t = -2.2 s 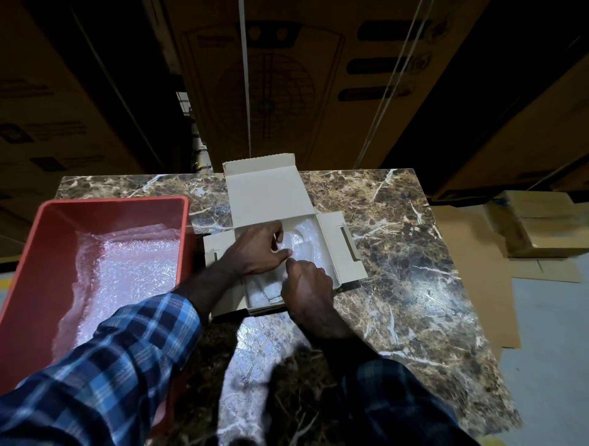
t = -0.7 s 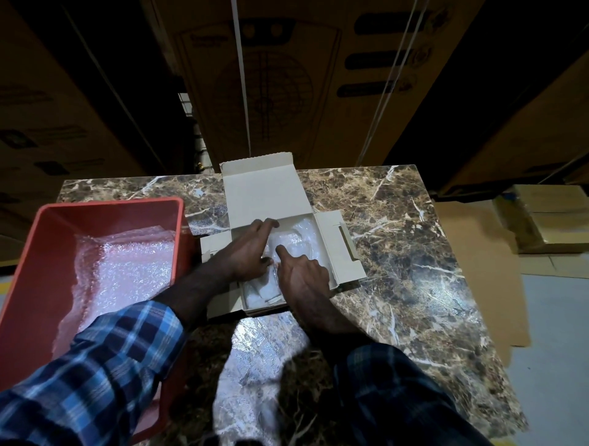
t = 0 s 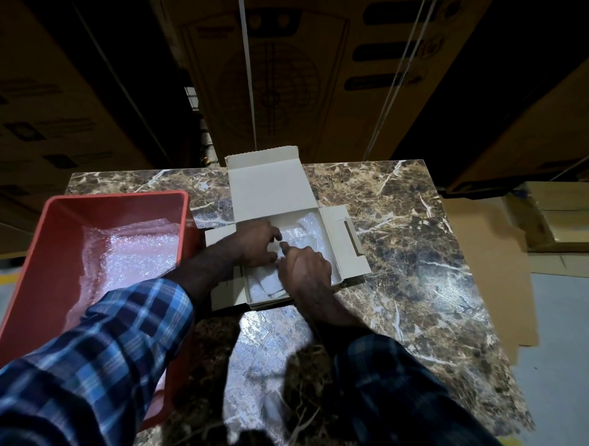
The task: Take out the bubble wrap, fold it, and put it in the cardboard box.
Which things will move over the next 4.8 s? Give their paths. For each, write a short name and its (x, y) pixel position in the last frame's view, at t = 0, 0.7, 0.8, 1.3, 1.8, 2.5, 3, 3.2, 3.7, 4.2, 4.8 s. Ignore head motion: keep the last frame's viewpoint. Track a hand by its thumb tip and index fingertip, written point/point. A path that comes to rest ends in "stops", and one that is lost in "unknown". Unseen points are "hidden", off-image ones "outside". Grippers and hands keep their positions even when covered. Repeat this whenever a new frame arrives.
folded bubble wrap strip: (278, 257) (285, 263) stops
clear bubble wrap sheet: (129, 271) (129, 271) (129, 271) (129, 271) (129, 271) (129, 271) (129, 271) (129, 271) (149, 299) (149, 297) (146, 306)
left hand: (278, 252)/(281, 235) (284, 252)/(286, 229) (284, 250)/(284, 230) (283, 248)/(284, 234) (274, 261)/(272, 238) (272, 410)/(252, 374) (86, 375)/(95, 348) (87, 365)/(99, 334) (99, 384)/(111, 352) (99, 389)/(109, 352) (116, 348)/(114, 338)
right hand: (282, 255)/(283, 242) (297, 272)/(298, 267) (296, 270)/(296, 264) (300, 275)/(303, 237) (310, 265)/(314, 243) (307, 411)/(304, 370) (145, 351)/(143, 329) (121, 366)/(124, 345) (149, 373)/(145, 357) (149, 364)/(148, 345) (137, 326)/(145, 321)

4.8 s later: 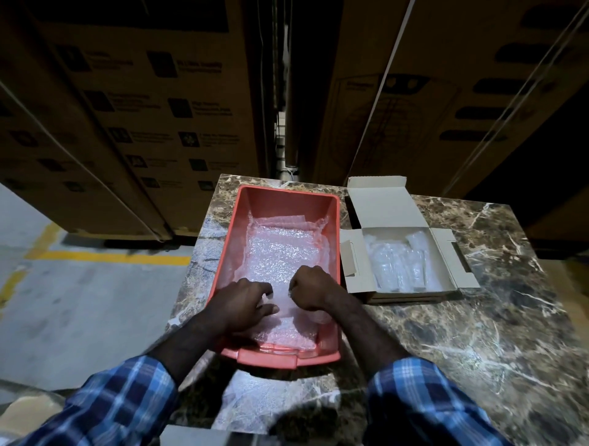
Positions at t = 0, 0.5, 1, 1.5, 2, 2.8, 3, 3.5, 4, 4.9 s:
clear bubble wrap sheet: (281, 283) (280, 288) (296, 225) (451, 191) (545, 328) (474, 373) (466, 362) (449, 351) stops
left hand: (276, 306)/(270, 299) (268, 283)/(266, 285) (270, 202)/(262, 200) (425, 156)/(426, 147) (547, 391)/(534, 371) (433, 384)/(436, 399) (423, 337)/(422, 348) (417, 317)/(400, 317) (423, 332)/(407, 320) (458, 374)/(439, 338)
right hand: (296, 291)/(294, 291) (300, 289)/(293, 283) (354, 213)/(338, 207) outside outside (553, 406)/(560, 416) (539, 358)/(540, 370) (520, 332)/(520, 324) (504, 336)/(512, 325) (475, 364)/(473, 337)

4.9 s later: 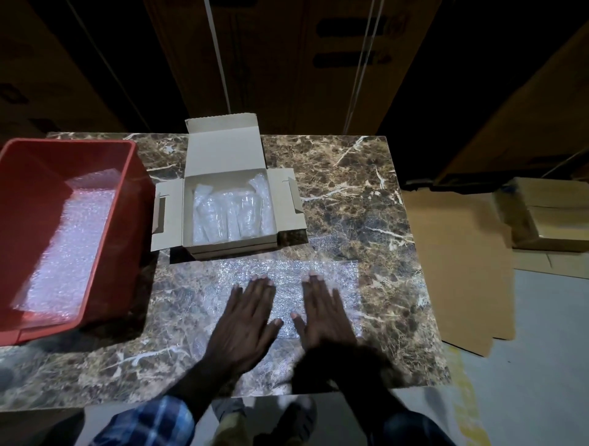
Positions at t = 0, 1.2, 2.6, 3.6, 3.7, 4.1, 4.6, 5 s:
clear bubble wrap sheet: (287, 296) (287, 292) (294, 283) (294, 281) (295, 282) (294, 281) (259, 272) (251, 281)
left hand: (277, 319)/(269, 286) (235, 291)/(234, 298) (255, 304)/(244, 270) (271, 306)/(273, 282) (270, 304)/(270, 279) (297, 316)/(296, 288) (232, 255)/(245, 273) (228, 269)/(228, 276)
right hand: (296, 307)/(308, 280) (342, 302)/(340, 308) (330, 300)/(351, 271) (352, 301)/(350, 290) (354, 301)/(354, 289) (339, 285)/(343, 276) (244, 311)/(237, 288) (280, 297)/(273, 274)

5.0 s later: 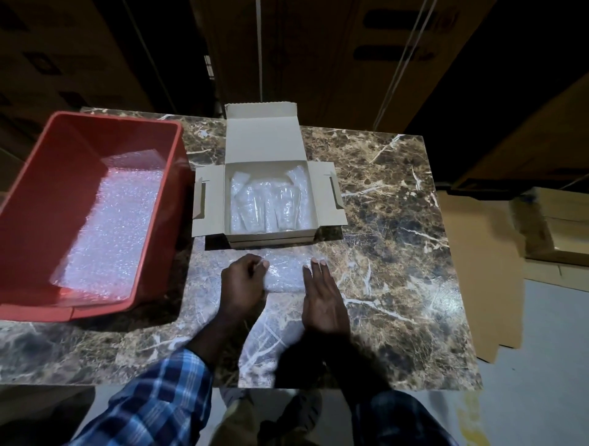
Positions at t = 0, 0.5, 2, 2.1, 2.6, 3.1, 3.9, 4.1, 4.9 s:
clear bubble wrap sheet: (286, 273) (282, 273) (284, 275) (281, 258) (264, 171) (264, 173) (268, 178) stops
left hand: (265, 260)/(265, 267) (254, 267)/(253, 266) (270, 282)/(262, 264) (265, 266)/(255, 255) (241, 168)/(238, 152) (223, 172)/(243, 161) (241, 187)/(244, 175) (241, 186)/(246, 173) (248, 178)/(236, 175)
right hand: (314, 292)/(307, 268) (312, 301)/(308, 270) (312, 282)/(309, 271) (313, 260)/(309, 244) (295, 178)/(296, 161) (291, 167)/(289, 166) (292, 176)/(292, 172) (295, 168)/(292, 166) (298, 172)/(297, 176)

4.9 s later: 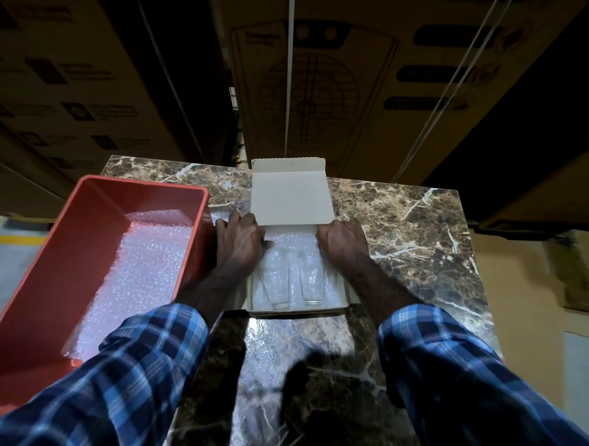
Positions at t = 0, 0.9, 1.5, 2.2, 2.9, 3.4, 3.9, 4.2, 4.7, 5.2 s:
clear bubble wrap sheet: (133, 280) (133, 280) (133, 280) (133, 280) (138, 293) (143, 292) (141, 291) (138, 293) (100, 313) (171, 200)
left hand: (273, 241)/(260, 235) (271, 237)/(267, 235) (271, 298)/(278, 280) (239, 391)/(241, 367) (99, 339)/(105, 332) (101, 346)/(112, 323) (103, 321)/(119, 307) (98, 336)/(118, 315) (66, 285)/(77, 278) (70, 190)/(65, 223)
right hand: (326, 236)/(324, 238) (310, 241)/(317, 251) (310, 290)/(305, 280) (262, 347)/(256, 328) (125, 338)/(132, 325) (139, 342)/(141, 335) (133, 338)/(141, 326) (141, 359)/(141, 342) (96, 298)/(107, 276) (215, 196)/(192, 198)

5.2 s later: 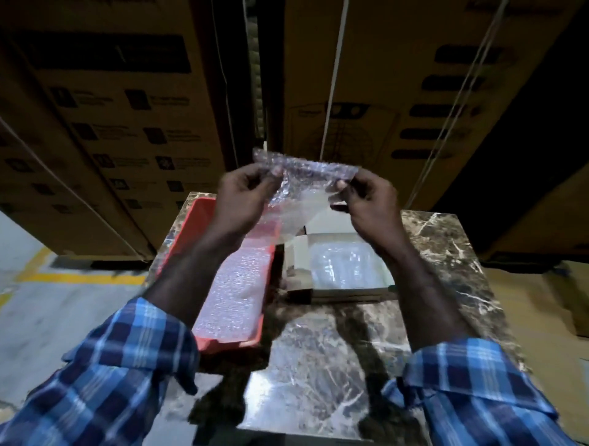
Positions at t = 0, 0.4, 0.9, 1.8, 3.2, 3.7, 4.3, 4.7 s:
clear bubble wrap sheet: (302, 189) (452, 225) (424, 355) (405, 352) (402, 346) (404, 346) (400, 335) (399, 335)
left hand: (279, 172)/(284, 183) (444, 227)/(461, 226) (389, 396)/(406, 391) (394, 342)/(392, 342) (407, 384)/(401, 349) (402, 373)/(402, 362) (385, 315)/(381, 329) (383, 318)/(380, 318)
right hand: (337, 179)/(331, 177) (519, 230)/(507, 235) outside/(434, 412) (428, 351)/(431, 363) (416, 394)/(421, 359) (439, 387)/(425, 371) (423, 326)/(427, 329) (433, 331)/(426, 324)

